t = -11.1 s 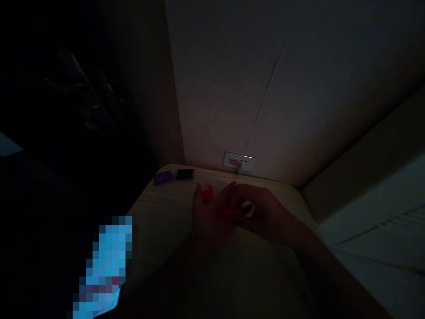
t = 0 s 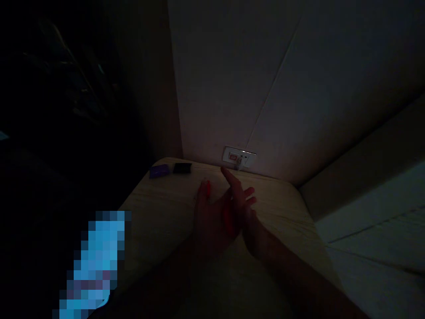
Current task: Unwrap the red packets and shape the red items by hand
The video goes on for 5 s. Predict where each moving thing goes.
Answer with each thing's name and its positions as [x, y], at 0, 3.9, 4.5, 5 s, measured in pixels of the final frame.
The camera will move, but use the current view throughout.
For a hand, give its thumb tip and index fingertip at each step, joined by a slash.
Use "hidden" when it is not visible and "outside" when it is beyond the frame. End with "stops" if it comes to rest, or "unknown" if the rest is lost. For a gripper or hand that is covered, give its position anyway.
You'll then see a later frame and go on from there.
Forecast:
left hand: [208, 182]/[241, 181] [230, 192]/[244, 200] unknown

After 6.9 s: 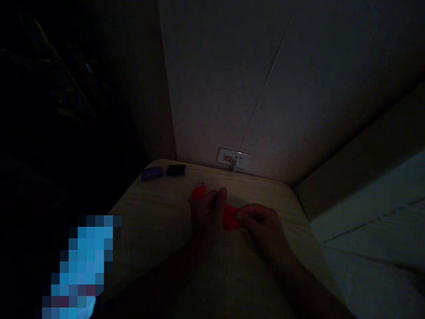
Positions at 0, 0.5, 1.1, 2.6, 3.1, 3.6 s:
flattened red clay disc: [231, 218] [230, 217] [239, 207] hidden hidden [229, 231]
left hand: [225, 189]/[221, 210] [224, 189]/[219, 210] [215, 183]/[229, 194] [229, 201]/[249, 205] [223, 194]/[248, 204] [217, 188]/[239, 192]
right hand: [234, 214]/[236, 215] [233, 213]/[233, 217] [238, 215]/[235, 211] [215, 208]/[213, 225] [214, 203]/[214, 223] unknown

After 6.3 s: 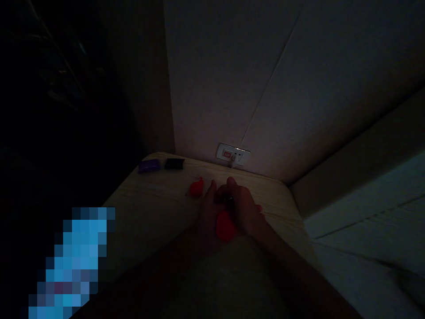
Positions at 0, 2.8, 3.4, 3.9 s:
flattened red clay disc: [226, 226] hidden [220, 216] [224, 221]
left hand: [220, 182]/[238, 190] [207, 184]/[237, 187] [204, 175]/[236, 183] [207, 180]/[239, 190]
right hand: [228, 176]/[216, 206] [204, 206]/[200, 201] [232, 182]/[219, 178] [227, 225]/[228, 211]

